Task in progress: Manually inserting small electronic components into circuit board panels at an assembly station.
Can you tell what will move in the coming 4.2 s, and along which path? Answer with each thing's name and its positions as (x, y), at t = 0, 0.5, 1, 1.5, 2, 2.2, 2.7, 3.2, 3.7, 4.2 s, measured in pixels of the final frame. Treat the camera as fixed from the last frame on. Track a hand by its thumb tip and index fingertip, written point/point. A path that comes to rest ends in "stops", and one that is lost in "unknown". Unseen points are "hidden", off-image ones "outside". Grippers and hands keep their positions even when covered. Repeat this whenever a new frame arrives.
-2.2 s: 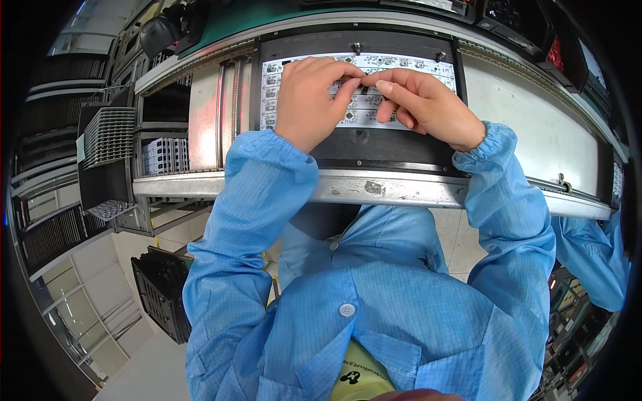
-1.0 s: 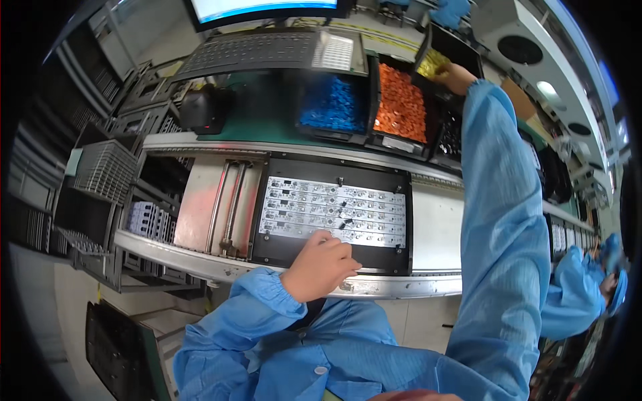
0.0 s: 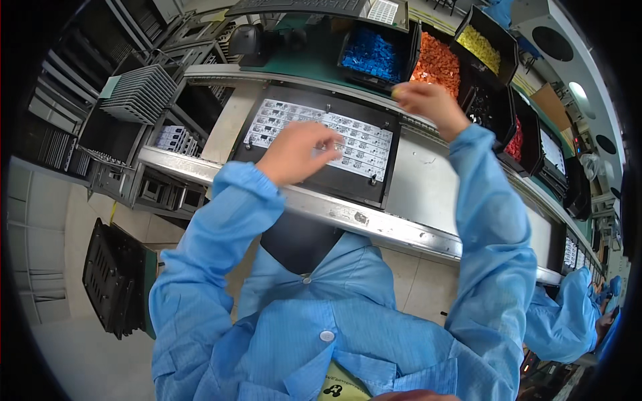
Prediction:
small yellow component: hidden hidden (399, 128) (396, 128) (391, 130) (391, 130) (388, 130) (386, 130) (363, 136) (364, 135)
left hand: (335, 155)/(337, 145) (347, 108)/(348, 106) (348, 117)/(345, 114) (356, 124)/(359, 122) (356, 123)/(358, 125) (357, 123)/(359, 124) (356, 124)/(360, 125) (362, 113)/(365, 107) (357, 118)/(358, 117) (356, 118)/(361, 112)
right hand: (402, 90)/(397, 89) (376, 110)/(371, 103) (403, 127)/(393, 122) (397, 131)/(391, 123) (392, 133)/(385, 125) (391, 133)/(385, 125) (391, 131)/(386, 124) (386, 135)/(384, 125) (371, 140)/(368, 131) (372, 139)/(371, 132)

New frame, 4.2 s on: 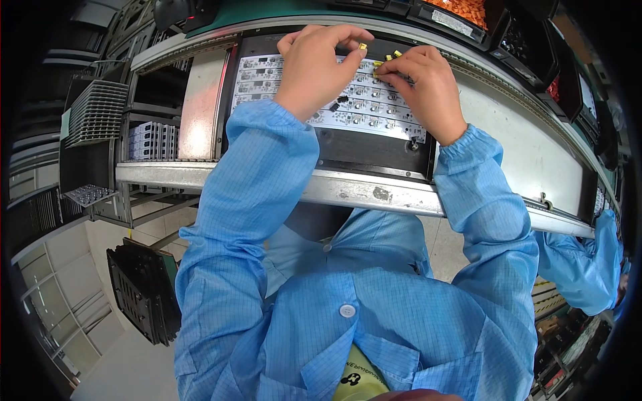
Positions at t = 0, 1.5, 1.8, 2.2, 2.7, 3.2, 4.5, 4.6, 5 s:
small yellow component: (375, 73) hidden (415, 88) stops
small yellow component: (363, 47) (388, 87) (388, 88) (390, 89) (399, 93) (412, 99) stops
small yellow component: (388, 57) (409, 59) (407, 65) (409, 65) (419, 62) (402, 94) (397, 103) stops
left hand: (361, 53)/(367, 45) (379, 88)/(381, 87) (378, 88)/(379, 86) (379, 89)/(380, 86) (384, 86)/(387, 80) (392, 60)/(389, 58) (386, 72)/(385, 65) stops
right hand: (388, 78)/(385, 68) (414, 61)/(414, 56) (410, 63)/(412, 58) (411, 65)/(410, 60) (420, 67)/(420, 60) (401, 95)/(401, 85) (398, 106)/(400, 96) stops

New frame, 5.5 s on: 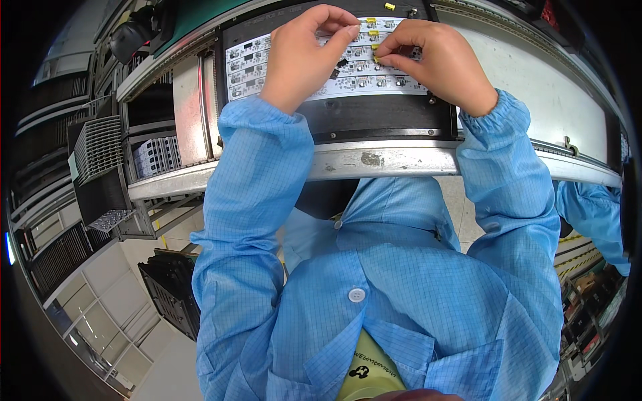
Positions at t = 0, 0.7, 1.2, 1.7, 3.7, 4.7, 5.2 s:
small yellow component: (376, 59) (379, 60) (383, 57) (388, 58) (390, 53) (411, 61) (412, 61)
right hand: (387, 60)/(384, 49) (388, 61)/(386, 49) (393, 59)/(391, 48) (396, 58)/(395, 49) (397, 56)/(397, 43) (421, 63)/(419, 54) (423, 65)/(423, 56)

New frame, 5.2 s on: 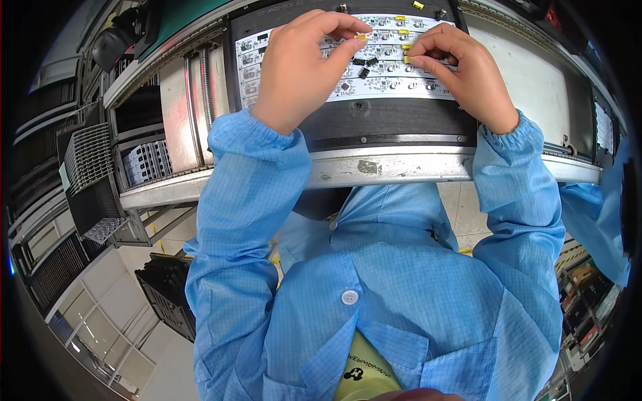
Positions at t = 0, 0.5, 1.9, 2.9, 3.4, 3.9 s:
small yellow component: (361, 36) (363, 38) hidden hidden (394, 78) (394, 78)
left hand: (361, 44)/(361, 33) (358, 46)/(360, 32) (408, 78)/(411, 80) (409, 99)/(422, 87) (402, 145)/(418, 135) (323, 81)/(329, 59)
right hand: (418, 64)/(417, 54) (431, 74)/(420, 63) outside outside unknown

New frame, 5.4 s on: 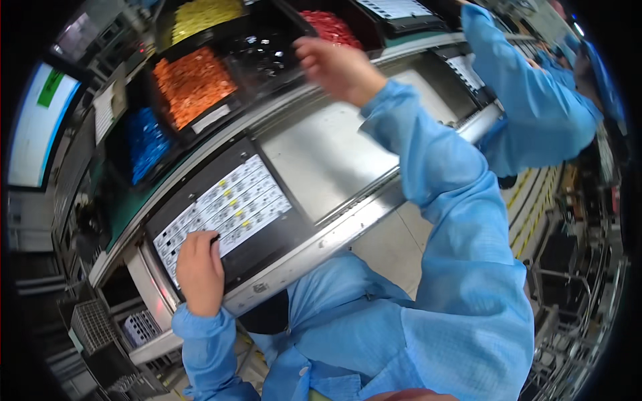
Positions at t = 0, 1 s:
left hand: (215, 245)/(214, 237) (219, 182)/(219, 172)
right hand: (303, 43)/(296, 46) (242, 161)/(239, 159)

